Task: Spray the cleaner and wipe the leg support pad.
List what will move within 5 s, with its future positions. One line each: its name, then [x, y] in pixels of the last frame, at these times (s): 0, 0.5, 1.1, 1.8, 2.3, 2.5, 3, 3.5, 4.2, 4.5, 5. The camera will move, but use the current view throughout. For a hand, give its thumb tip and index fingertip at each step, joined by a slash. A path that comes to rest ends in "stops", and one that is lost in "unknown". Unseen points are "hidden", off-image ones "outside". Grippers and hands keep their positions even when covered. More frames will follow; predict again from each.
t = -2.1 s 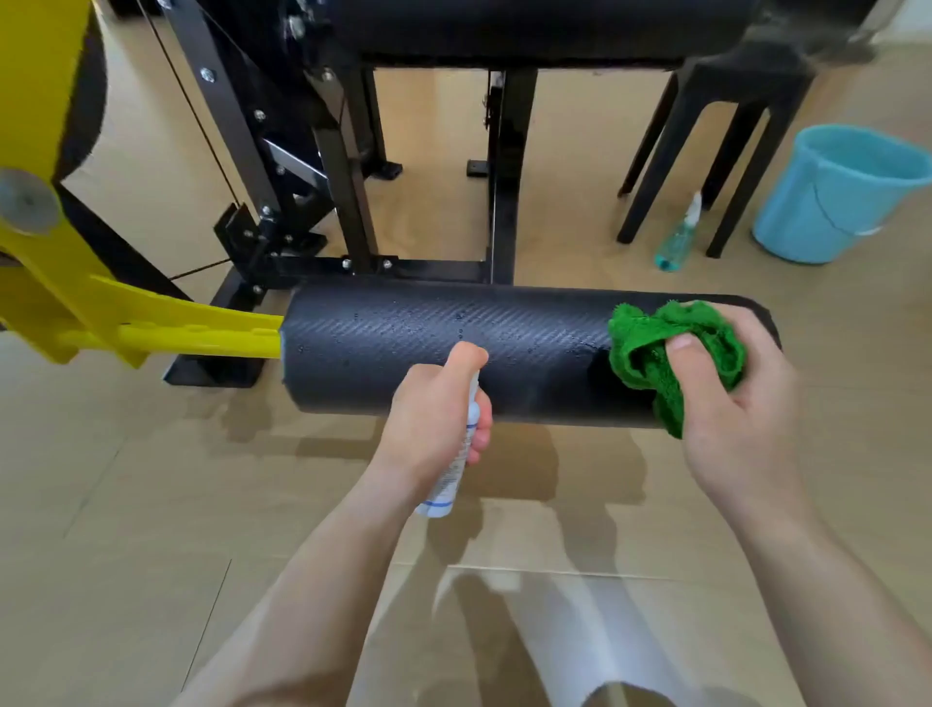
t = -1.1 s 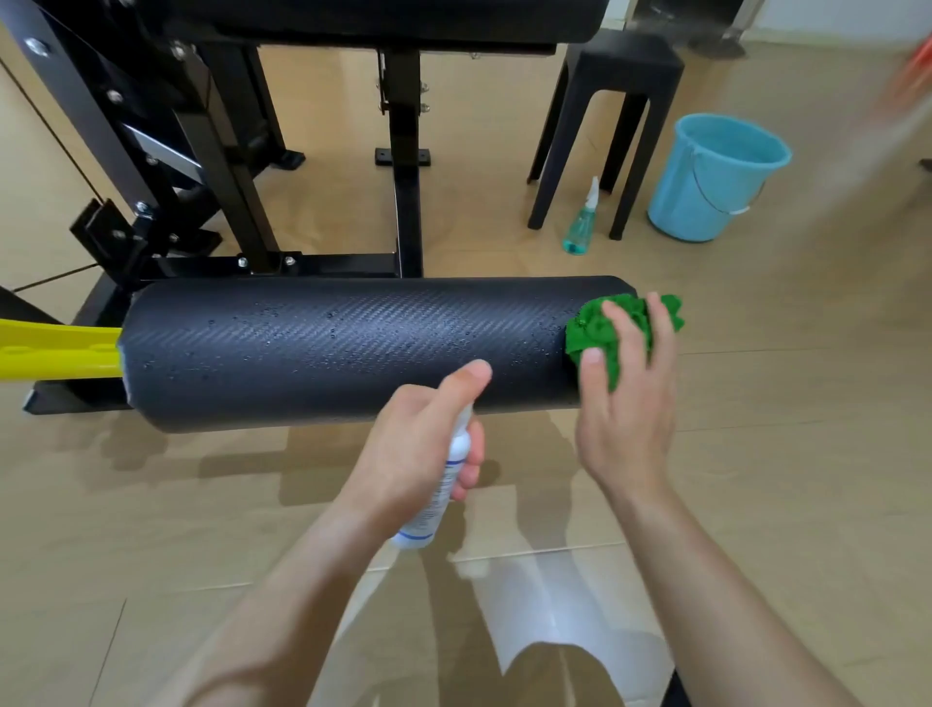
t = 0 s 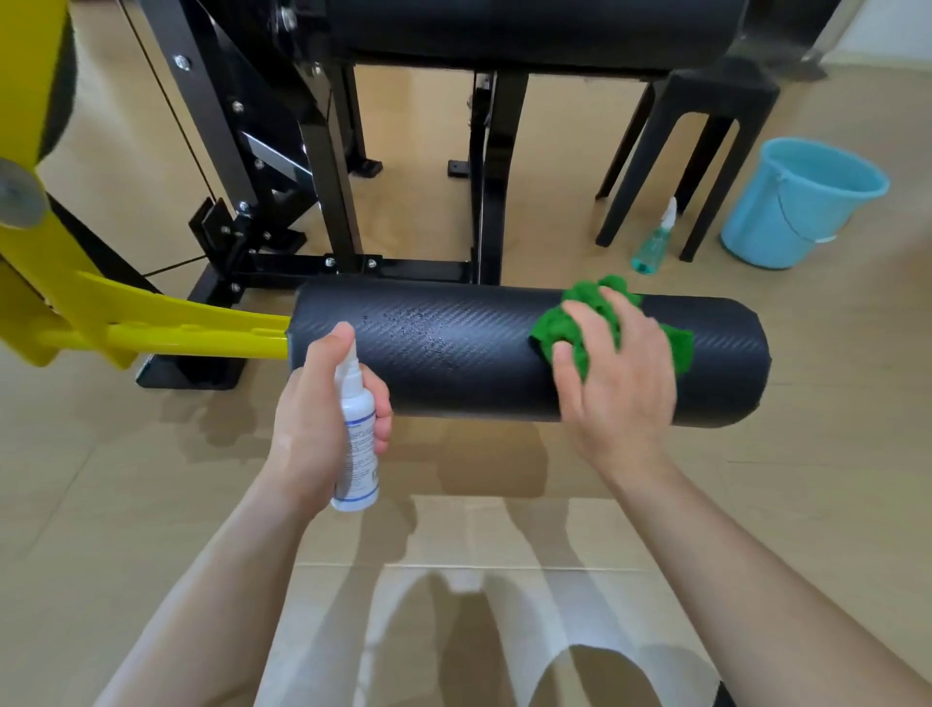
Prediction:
small white spray bottle: [357, 431] [240, 450] [250, 480] [418, 442] [441, 461] [291, 476] [336, 467] [534, 479] [597, 497] [438, 464] [277, 458]
green cloth: [604, 328] [327, 314] [517, 281] [578, 330] [574, 343] [363, 321] [593, 291] [787, 346] [738, 359] [535, 358] [553, 346]
left hand: [352, 332]/[378, 416] [206, 343]/[265, 420] [247, 371]/[284, 455] [412, 343]/[441, 424] [428, 357]/[458, 441] [262, 358]/[313, 442] [338, 362]/[358, 431] [558, 385]/[553, 463] [635, 399]/[622, 489] [453, 358]/[462, 446] [262, 338]/[303, 428]
right hand: [559, 338]/[572, 307] [280, 367]/[277, 332] [480, 267]/[492, 262] [550, 362]/[550, 321] [506, 357]/[514, 320] [302, 368]/[301, 335] [625, 233]/[612, 227] [836, 296]/[821, 288] [727, 376]/[742, 326] [465, 371]/[474, 325] [470, 340]/[480, 308]

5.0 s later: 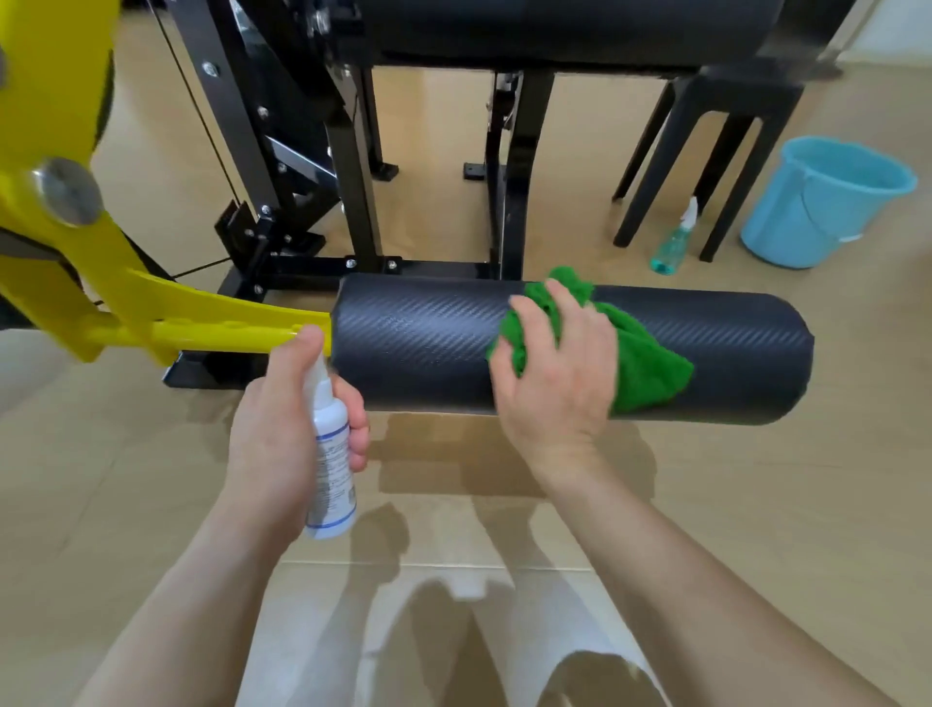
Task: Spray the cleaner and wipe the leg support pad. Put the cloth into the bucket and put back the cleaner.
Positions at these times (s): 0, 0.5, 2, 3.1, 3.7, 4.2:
small white spray bottle: [332, 452] [335, 446] [352, 455] hidden hidden outside
green cloth: [594, 343] [491, 335] [485, 301] hidden outside outside
left hand: [317, 332]/[356, 423] [315, 321]/[356, 410] [337, 303]/[380, 411] unknown
right hand: [510, 337]/[519, 305] [467, 372]/[470, 325] [459, 329]/[459, 295] unknown

